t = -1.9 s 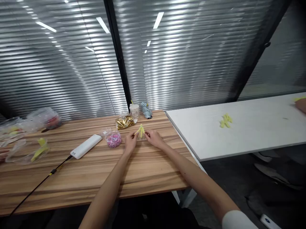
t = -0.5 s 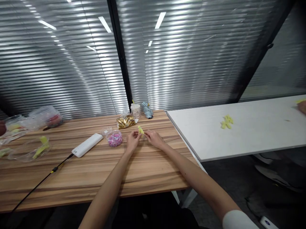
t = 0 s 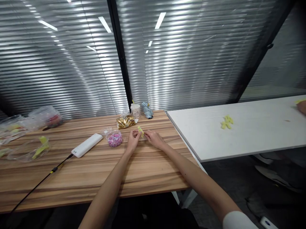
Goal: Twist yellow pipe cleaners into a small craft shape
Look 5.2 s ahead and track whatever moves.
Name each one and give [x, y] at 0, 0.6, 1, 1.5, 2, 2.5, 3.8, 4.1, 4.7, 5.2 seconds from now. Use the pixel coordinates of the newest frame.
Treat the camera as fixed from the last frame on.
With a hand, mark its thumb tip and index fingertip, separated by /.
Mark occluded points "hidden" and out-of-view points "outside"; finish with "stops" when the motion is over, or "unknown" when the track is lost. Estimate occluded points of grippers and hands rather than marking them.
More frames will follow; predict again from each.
left hand: [141, 132]/[139, 131] [137, 130]/[139, 130] [137, 129]/[140, 131] [139, 130]/[140, 132] [139, 130]/[140, 133] [139, 130]/[140, 134] [140, 131]/[142, 134] [140, 130]/[143, 134] stops

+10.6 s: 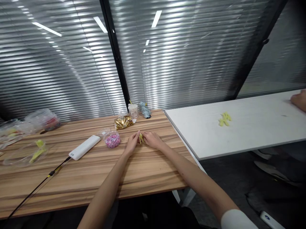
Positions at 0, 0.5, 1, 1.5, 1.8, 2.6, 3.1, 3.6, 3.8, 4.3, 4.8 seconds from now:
yellow pipe cleaner craft: [141, 137] [141, 137] [141, 137] [141, 137] [140, 136] [140, 135] [142, 134] stops
left hand: [140, 132]/[143, 135] [140, 132]/[143, 135] [141, 134]/[143, 137] [140, 133]/[142, 138] [138, 131]/[140, 137] [138, 131]/[139, 131] stops
right hand: [145, 138]/[143, 136] [145, 137]/[143, 137] [145, 138]/[143, 137] [145, 138]/[143, 138] [144, 137]/[143, 137] [145, 134]/[144, 134] [148, 130]/[145, 127] [146, 130]/[144, 125] [146, 130]/[143, 124] [143, 130]/[141, 124] [144, 130]/[141, 126]

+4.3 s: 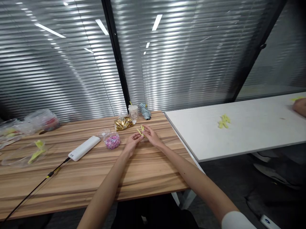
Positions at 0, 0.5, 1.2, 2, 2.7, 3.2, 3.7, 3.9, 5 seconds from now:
left hand: [144, 137]/[143, 133] [143, 135]/[141, 133] [139, 132]/[138, 132] [140, 133]/[137, 134] [142, 135]/[139, 129] [146, 138]/[144, 132] [144, 136]/[143, 132] stops
right hand: [143, 132]/[142, 125] [145, 131]/[142, 127] [145, 134]/[143, 124] [145, 133]/[145, 124] [146, 130]/[145, 133] [143, 132]/[141, 131] [144, 132]/[144, 130] [144, 131]/[143, 129] [146, 131]/[143, 124]

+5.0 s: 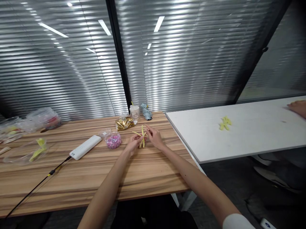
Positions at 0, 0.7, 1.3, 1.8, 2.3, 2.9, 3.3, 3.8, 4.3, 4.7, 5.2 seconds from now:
left hand: [144, 137]/[144, 135] [145, 137]/[144, 136] [145, 137]/[144, 136] [140, 134]/[139, 133] [141, 135]/[141, 134] [142, 135]/[140, 133] [142, 136]/[139, 134] [139, 132]/[140, 134] [146, 137]/[145, 137] [143, 136]/[142, 131] [141, 134]/[141, 133]
right hand: [147, 131]/[144, 124] [148, 129]/[146, 129] [148, 129]/[148, 130] [146, 133]/[147, 134] [148, 129]/[149, 127] [142, 135]/[140, 137] [143, 135]/[144, 139] [142, 135]/[142, 140] [143, 132]/[144, 135] [144, 132]/[144, 134] [143, 133]/[143, 131]

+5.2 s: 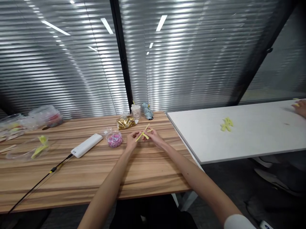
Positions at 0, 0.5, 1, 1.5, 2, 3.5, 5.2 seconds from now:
yellow pipe cleaner craft: [143, 134] [140, 135] [141, 136] [142, 137] [144, 139] [137, 133] [24, 154]
left hand: [142, 134]/[142, 132] [141, 133]/[140, 130] [142, 135]/[143, 132] [143, 135]/[143, 132] [144, 135]/[143, 134] [140, 132]/[141, 132] [18, 153]/[23, 156]
right hand: [144, 132]/[145, 130] [143, 135]/[142, 135] [141, 136]/[139, 131] [139, 137]/[138, 140] [140, 140]/[140, 142] [140, 138]/[140, 134] [141, 142]/[141, 144]

